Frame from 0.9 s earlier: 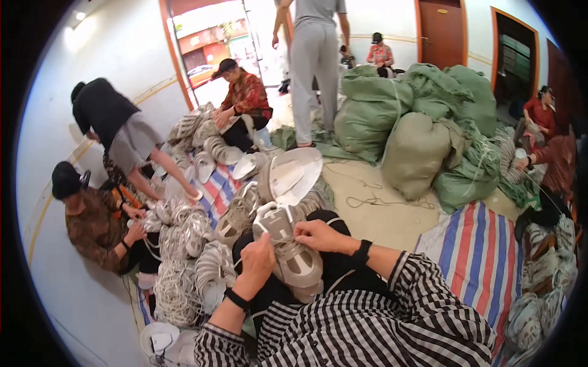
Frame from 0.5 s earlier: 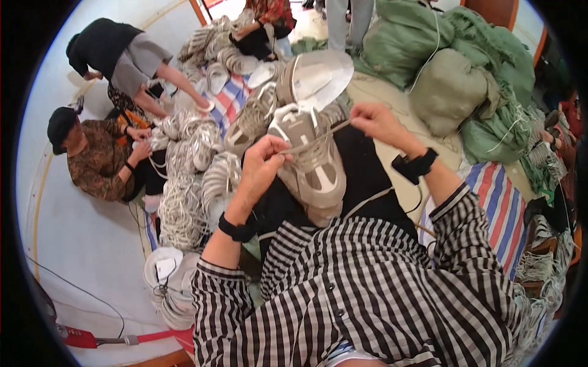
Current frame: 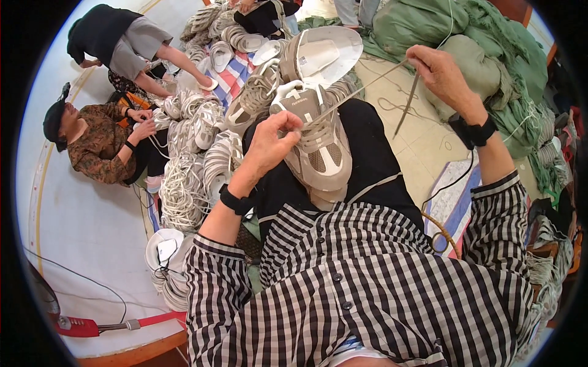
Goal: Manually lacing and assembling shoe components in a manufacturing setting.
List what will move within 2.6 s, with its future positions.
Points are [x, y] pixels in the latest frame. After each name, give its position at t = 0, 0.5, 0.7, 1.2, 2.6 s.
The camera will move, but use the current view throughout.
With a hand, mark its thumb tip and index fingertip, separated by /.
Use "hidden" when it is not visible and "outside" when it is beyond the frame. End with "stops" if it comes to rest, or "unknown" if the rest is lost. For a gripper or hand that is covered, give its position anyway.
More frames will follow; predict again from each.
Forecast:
beige flat shoelace: [347, 99] [333, 108] [324, 116] [312, 122] [338, 113]
left hand: [295, 134]/[297, 125] [293, 131]/[297, 118] [287, 135]/[284, 124] [276, 136]/[273, 132] [304, 132]/[306, 122]
right hand: [414, 60]/[414, 56] [422, 64]/[417, 56] [393, 93]/[384, 77] [345, 115]/[338, 105] [401, 89]/[401, 89]

